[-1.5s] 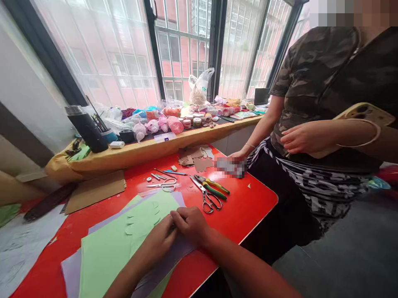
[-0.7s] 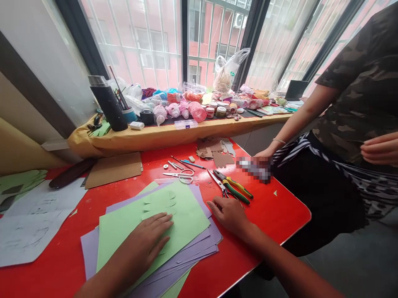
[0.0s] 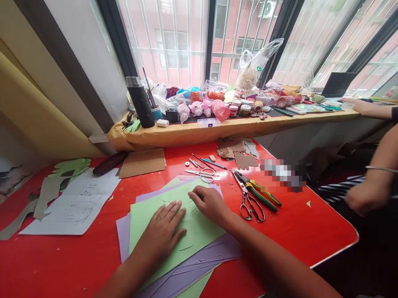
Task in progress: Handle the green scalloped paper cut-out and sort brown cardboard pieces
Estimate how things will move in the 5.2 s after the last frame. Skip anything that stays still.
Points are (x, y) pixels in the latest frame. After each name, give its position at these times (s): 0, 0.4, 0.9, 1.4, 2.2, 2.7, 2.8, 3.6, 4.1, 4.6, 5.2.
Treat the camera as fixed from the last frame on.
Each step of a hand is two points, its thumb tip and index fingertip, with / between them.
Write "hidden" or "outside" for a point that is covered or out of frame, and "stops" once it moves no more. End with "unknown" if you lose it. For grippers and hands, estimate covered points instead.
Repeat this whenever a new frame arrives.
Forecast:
green scalloped paper cut-out: (182, 217) (182, 217) (183, 227) (187, 224) (185, 199) (198, 200) (199, 204) (196, 203) (197, 203) (198, 199) (198, 197)
left hand: (183, 228)/(187, 209) (186, 238)/(188, 210) (167, 203)/(167, 194) (181, 200)/(172, 204) (163, 191)/(164, 190) (183, 200)/(184, 192) (177, 196)/(180, 191) (184, 201)/(186, 196) (174, 192)/(175, 187) (150, 172)/(155, 169) (148, 169)/(150, 171)
right hand: (190, 192)/(196, 200) (193, 197)/(193, 196) (192, 195)/(192, 193) (193, 193)/(192, 192) (190, 197)/(189, 208) (207, 179)/(209, 190) (205, 182)/(208, 192) (207, 180)/(202, 192) (200, 187)/(203, 196) stops

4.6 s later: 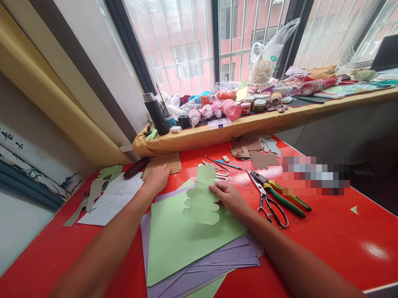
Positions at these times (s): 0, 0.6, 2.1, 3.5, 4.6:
brown cardboard sheet: (163, 165) (163, 165) (145, 180) (178, 156) (186, 159)
left hand: (166, 174)/(171, 171) (164, 172)/(167, 173) (143, 152)/(145, 159) (176, 157)/(179, 154) (163, 168)/(162, 164)

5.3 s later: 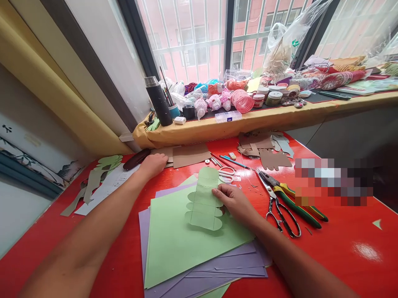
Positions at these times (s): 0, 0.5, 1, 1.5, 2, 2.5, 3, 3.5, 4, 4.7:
green scalloped paper cut-out: (205, 201) (204, 201) (205, 201) (205, 203) (202, 203) (204, 205) (203, 205) (204, 205) (203, 205) (215, 185)
pale brown cardboard sheet: (163, 156) (155, 146) (156, 151) (181, 156) (190, 152) stops
brown cardboard piece: hidden (162, 159) (162, 159) (162, 159) (162, 159) (162, 159) (157, 156) (160, 154) (147, 150) hidden
left hand: (165, 162)/(164, 163) (147, 138)/(148, 140) (155, 133)/(154, 134) (182, 160)/(186, 156) (195, 156)/(201, 154) (163, 165)/(166, 163) (157, 165)/(163, 166) (158, 158)/(159, 160) (143, 136)/(144, 136) (139, 189)/(138, 194)
right hand: (211, 190)/(221, 200) (211, 190)/(221, 201) (211, 190)/(220, 201) (210, 192)/(218, 202) (211, 193)/(219, 202) (209, 193)/(218, 204) (210, 194)/(218, 204) (210, 193)/(218, 204) (210, 193)/(219, 203) (227, 178)/(229, 188)

